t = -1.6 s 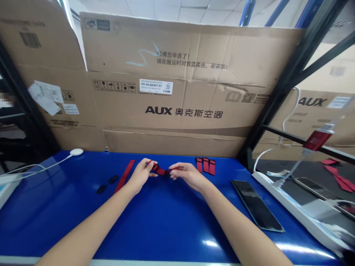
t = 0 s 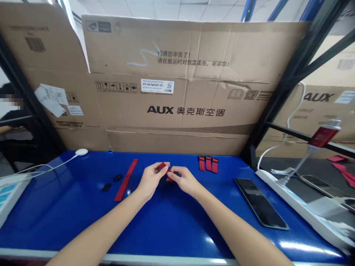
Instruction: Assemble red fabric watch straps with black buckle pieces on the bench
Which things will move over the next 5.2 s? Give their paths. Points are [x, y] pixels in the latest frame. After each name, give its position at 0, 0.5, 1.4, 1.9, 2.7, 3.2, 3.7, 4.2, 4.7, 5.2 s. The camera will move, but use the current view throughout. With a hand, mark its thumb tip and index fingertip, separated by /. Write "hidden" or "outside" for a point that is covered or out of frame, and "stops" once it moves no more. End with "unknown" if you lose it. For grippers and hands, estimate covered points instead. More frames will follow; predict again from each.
left hand: [169, 166]/[169, 163] [168, 167]/[169, 164] [168, 167]/[168, 165] [164, 165]/[165, 163] [162, 165]/[161, 165] [159, 172]/[163, 171] [167, 182]/[167, 168] [166, 180]/[162, 168] stops
right hand: [167, 172]/[171, 180] [168, 171]/[170, 180] [168, 171]/[171, 175] [168, 171]/[168, 175] [165, 175]/[164, 166] [178, 172]/[179, 160] [169, 181]/[173, 165] unknown

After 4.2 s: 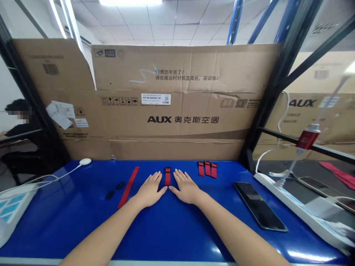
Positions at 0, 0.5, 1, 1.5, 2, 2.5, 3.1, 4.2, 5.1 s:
red fabric strap with black buckle: [168, 177] [168, 177] [168, 177] [169, 173] [193, 170] stops
long red fabric strap: [129, 187] [129, 187] [129, 187] [131, 187] [163, 186] [172, 186] [176, 190] [169, 185] [176, 178]
black buckle piece: [120, 185] [120, 185] [120, 185] [120, 185] [120, 185] [122, 186] [153, 183] [163, 182] hidden
left hand: [167, 186]/[164, 174] [167, 187]/[163, 174] [168, 188]/[164, 175] [151, 182]/[142, 177] [171, 195]/[178, 184] [122, 187]/[121, 183] [158, 182]/[157, 179] [164, 180]/[165, 178] [121, 196]/[115, 191]

